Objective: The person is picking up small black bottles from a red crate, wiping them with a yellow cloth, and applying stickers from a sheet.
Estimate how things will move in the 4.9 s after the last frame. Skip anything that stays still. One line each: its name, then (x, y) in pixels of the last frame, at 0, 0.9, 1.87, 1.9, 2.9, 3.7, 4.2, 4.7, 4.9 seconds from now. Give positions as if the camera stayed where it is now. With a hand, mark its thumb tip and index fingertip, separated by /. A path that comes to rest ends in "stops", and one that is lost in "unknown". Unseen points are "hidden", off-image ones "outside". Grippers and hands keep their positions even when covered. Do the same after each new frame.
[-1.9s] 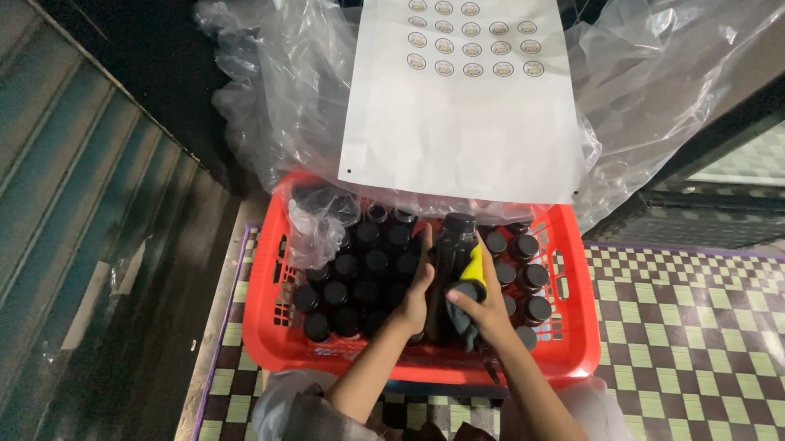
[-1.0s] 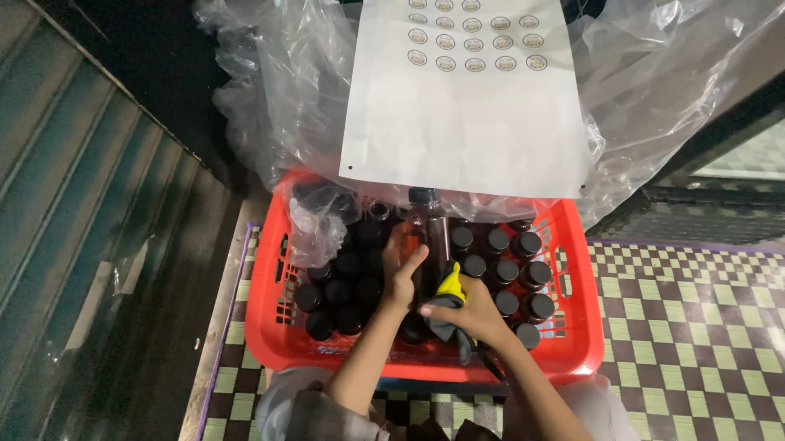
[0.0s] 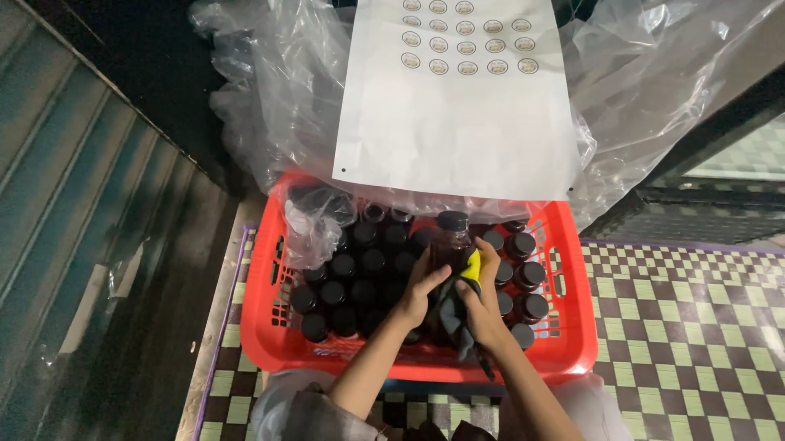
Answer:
dark bottle with black cap: (448, 267) (444, 266) (426, 255) (424, 255) (458, 263) (434, 258) (421, 246) (423, 222) (429, 211)
yellow and grey cloth: (462, 294) (478, 279) (447, 277) (445, 277) (499, 246) (512, 244) (484, 268) stops
left hand: (451, 265)/(450, 236) (438, 256)/(440, 249) (415, 248)/(425, 255) (412, 247)/(422, 254) (468, 290)/(455, 247) (456, 262)/(433, 229) (446, 248)/(416, 222) (446, 225)/(416, 207) (444, 220)/(416, 184)
right hand: (460, 278)/(479, 239) (491, 257)/(490, 244) (430, 307)/(445, 256) (423, 312)/(439, 258) (464, 280)/(491, 254) (485, 256)/(539, 218) (449, 316)/(466, 248) stops

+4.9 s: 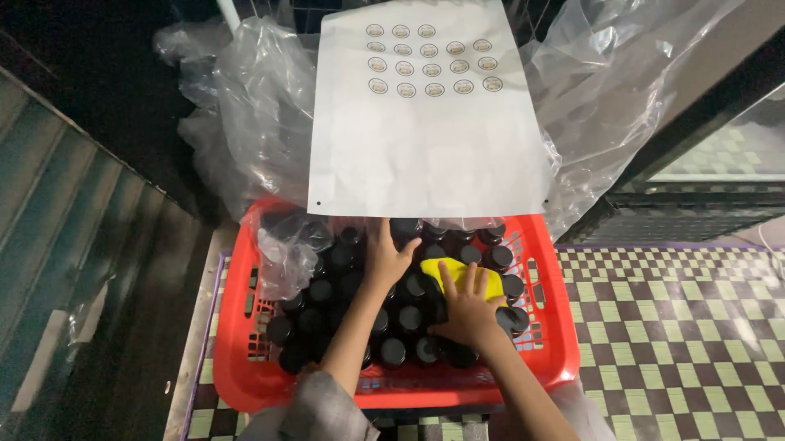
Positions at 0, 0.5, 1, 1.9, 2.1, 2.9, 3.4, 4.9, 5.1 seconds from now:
clear bottle of dark liquid: hidden hidden hidden hidden hidden (350, 239) (372, 280) (419, 290) (417, 289)
left hand: (420, 239)/(389, 205) (413, 237)/(412, 201) (417, 238)/(414, 207) (386, 239)/(384, 223) (386, 233)/(381, 214) (368, 237)/(338, 213) (392, 287)/(368, 263) (296, 261)/(290, 249) (278, 265)/(275, 259)
right hand: (427, 334)/(443, 266) (429, 331)/(445, 263) (430, 332)/(444, 264) (432, 331)/(443, 264) (432, 331)/(443, 264) (435, 332)/(443, 264) (428, 330)/(441, 264) (401, 318)/(417, 272) (401, 317)/(414, 273)

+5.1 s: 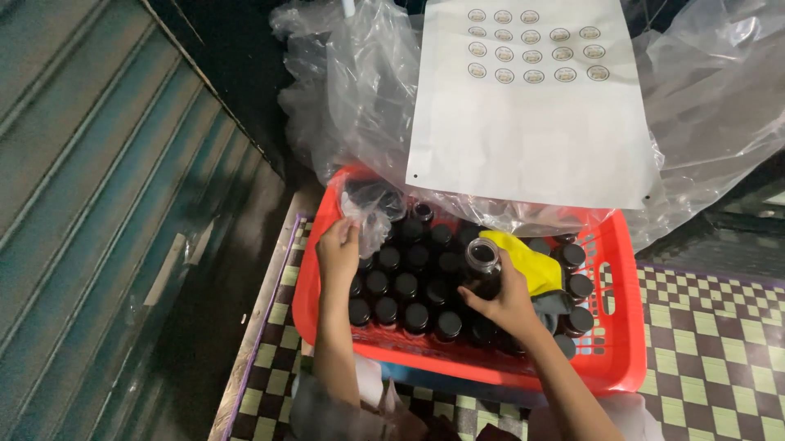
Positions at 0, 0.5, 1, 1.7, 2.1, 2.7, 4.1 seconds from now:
clear bottle of dark liquid: (482, 268) (483, 265) (481, 265) (483, 264) (482, 264) (480, 260) (495, 287)
black bottle cap: hidden hidden hidden hidden (353, 229) (456, 228) (513, 246)
left hand: (356, 225)/(354, 220) (371, 238)/(367, 212) (374, 227)/(364, 213) (376, 226)/(368, 224) (365, 237)/(346, 219) (447, 252)/(448, 232) (481, 255)/(507, 256)
right hand: (463, 290)/(483, 252) (462, 293)/(479, 254) (463, 290)/(481, 251) (463, 291)/(480, 253) (463, 291)/(480, 252) (461, 281)/(486, 242) (532, 246)/(526, 225)

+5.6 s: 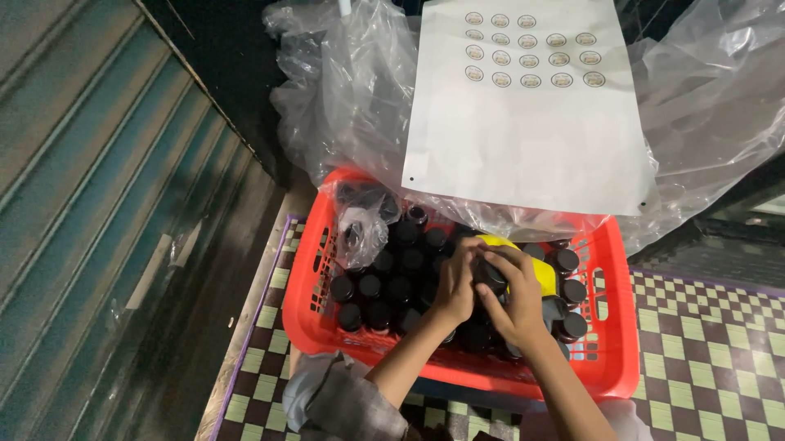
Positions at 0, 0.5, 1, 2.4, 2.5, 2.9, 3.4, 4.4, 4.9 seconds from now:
left hand: (462, 253)/(488, 248) (469, 252)/(492, 249) (488, 264)/(496, 242) (467, 265)/(493, 245) (475, 262)/(493, 243) (484, 264)/(494, 246) (478, 252)/(492, 244) (483, 255)/(494, 249) (489, 266)/(491, 247)
right hand: (482, 286)/(488, 251) (485, 283)/(488, 252) (471, 291)/(489, 251) (501, 283)/(500, 257) (499, 281)/(499, 256) (475, 292)/(497, 258) (472, 283)/(487, 261) (510, 278)/(493, 271) (497, 272)/(493, 242)

